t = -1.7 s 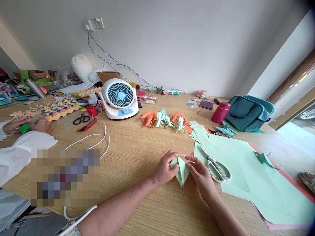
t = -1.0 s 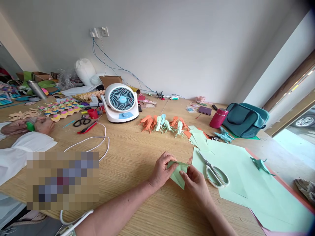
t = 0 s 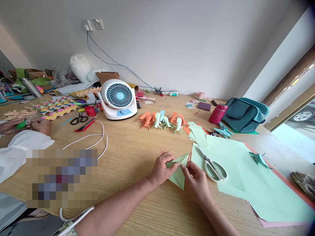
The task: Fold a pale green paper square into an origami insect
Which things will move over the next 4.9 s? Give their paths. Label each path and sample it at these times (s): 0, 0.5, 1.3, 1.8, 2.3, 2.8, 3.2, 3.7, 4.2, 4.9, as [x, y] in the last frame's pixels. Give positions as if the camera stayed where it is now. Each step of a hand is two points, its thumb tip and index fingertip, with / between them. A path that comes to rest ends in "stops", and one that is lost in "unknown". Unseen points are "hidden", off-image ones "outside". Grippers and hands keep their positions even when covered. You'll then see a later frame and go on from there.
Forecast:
pale green folded origami paper: [179, 170] [178, 171] [178, 168] [178, 169] [177, 172] [173, 173] [173, 177] [171, 178] [169, 180] [168, 179]
left hand: [179, 163]/[175, 167] [177, 162]/[170, 167] [176, 162]/[176, 166] [175, 164]/[175, 168] [175, 167]/[178, 167] [175, 172]/[185, 167] [175, 174]/[191, 161] [183, 167]/[189, 161] [182, 168]/[184, 171] [182, 166]/[187, 168]
right hand: [182, 165]/[189, 175] [181, 166]/[188, 177] [181, 168]/[185, 176] [181, 168]/[184, 175] [182, 170]/[181, 174] [180, 170]/[183, 163] [180, 172]/[180, 164] [181, 170]/[180, 165] [181, 171]/[177, 166] [184, 168]/[178, 163]

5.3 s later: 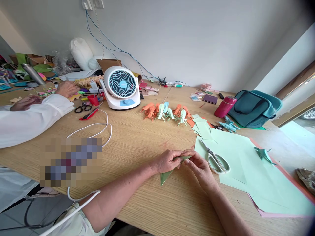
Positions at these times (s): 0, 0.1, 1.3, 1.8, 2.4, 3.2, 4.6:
pale green folded origami paper: [169, 171] [168, 172] [177, 163] [178, 164] [178, 164] [177, 161] [179, 164]
left hand: [184, 158]/[190, 160] [184, 159]/[186, 164] [183, 164]/[182, 163] [182, 165]/[181, 165] [182, 164]/[181, 163] [184, 161]/[184, 162] [182, 155]/[187, 154]
right hand: [186, 159]/[184, 156] [188, 158]/[185, 157] [190, 161]/[186, 163] [192, 161]/[189, 163] [187, 162]/[185, 164] [188, 158]/[187, 157] [183, 157]/[182, 155]

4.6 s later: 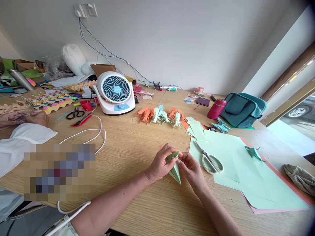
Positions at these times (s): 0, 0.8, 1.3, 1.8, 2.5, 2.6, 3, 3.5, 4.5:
pale green folded origami paper: [174, 167] [174, 166] [175, 164] [177, 164] [178, 168] [178, 169] [178, 159] [179, 155] [174, 148]
left hand: [176, 157]/[181, 157] [175, 159]/[179, 156] [175, 156]/[178, 155] [176, 158]/[179, 157] [174, 160]/[181, 162] [173, 161]/[181, 161] [177, 156]/[177, 144] [186, 163]/[183, 163] [178, 156]/[174, 157]
right hand: [178, 159]/[177, 158] [176, 162]/[173, 157] [178, 162]/[174, 156] [181, 158]/[177, 157] [181, 158]/[178, 156] [181, 158]/[179, 156] [183, 156]/[182, 153] [184, 155]/[182, 149] [179, 160]/[180, 164]

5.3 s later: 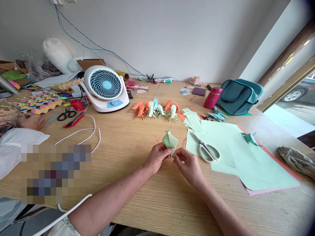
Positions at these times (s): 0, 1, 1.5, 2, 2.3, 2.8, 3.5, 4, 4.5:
pale green folded origami paper: [170, 142] [168, 142] [164, 141] [163, 143] [164, 143] [164, 142] [171, 145] [173, 148] [174, 149]
left hand: [176, 149]/[170, 152] [176, 149]/[175, 150] [174, 147]/[173, 149] [175, 148]/[171, 153] [177, 150]/[174, 153] [177, 150]/[173, 149] [182, 156]/[172, 145] [179, 160]/[173, 142] [177, 161]/[174, 143]
right hand: [174, 155]/[173, 159] [174, 155]/[172, 159] [171, 155]/[171, 160] [172, 154]/[171, 159] [173, 153]/[171, 158] [173, 154]/[174, 160] [176, 151]/[177, 154] [178, 149]/[182, 156] [179, 148]/[182, 154]

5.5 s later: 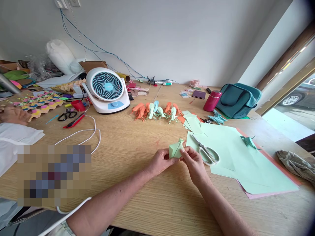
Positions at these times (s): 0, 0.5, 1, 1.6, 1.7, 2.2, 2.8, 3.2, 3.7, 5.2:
pale green folded origami paper: [176, 150] [173, 148] [178, 145] [182, 143] [182, 143] [184, 143] [175, 149] [175, 147] [175, 148] [174, 160]
left hand: [182, 160]/[179, 159] [178, 155]/[170, 158] [178, 154]/[169, 159] [176, 151]/[173, 157] [176, 151]/[174, 157] [177, 153]/[174, 158] [170, 147]/[170, 144] [168, 146]/[170, 143] [165, 150]/[173, 142] [175, 159]/[171, 142]
right hand: [181, 149]/[181, 157] [176, 153]/[179, 159] [181, 149]/[184, 157] [181, 148]/[185, 157] [179, 149]/[183, 157] [177, 151]/[181, 159] [172, 158]/[177, 163] [175, 154]/[174, 156] [174, 155]/[176, 156] [181, 152]/[179, 155]

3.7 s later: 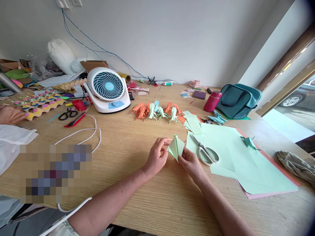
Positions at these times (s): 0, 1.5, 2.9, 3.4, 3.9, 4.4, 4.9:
pale green folded origami paper: [176, 147] [175, 160] [174, 154] [173, 158] [170, 154] stops
left hand: [166, 149]/[173, 142] [175, 159]/[171, 142] [177, 158]/[175, 143] [178, 156]/[173, 158] [171, 143]/[173, 151] [168, 142]/[171, 148] [170, 147]/[172, 149]
right hand: [174, 155]/[176, 156] [181, 152]/[179, 154] [174, 157]/[176, 154] [174, 159]/[176, 161] [175, 158]/[176, 158] [175, 159]/[172, 156] [177, 156]/[174, 156]

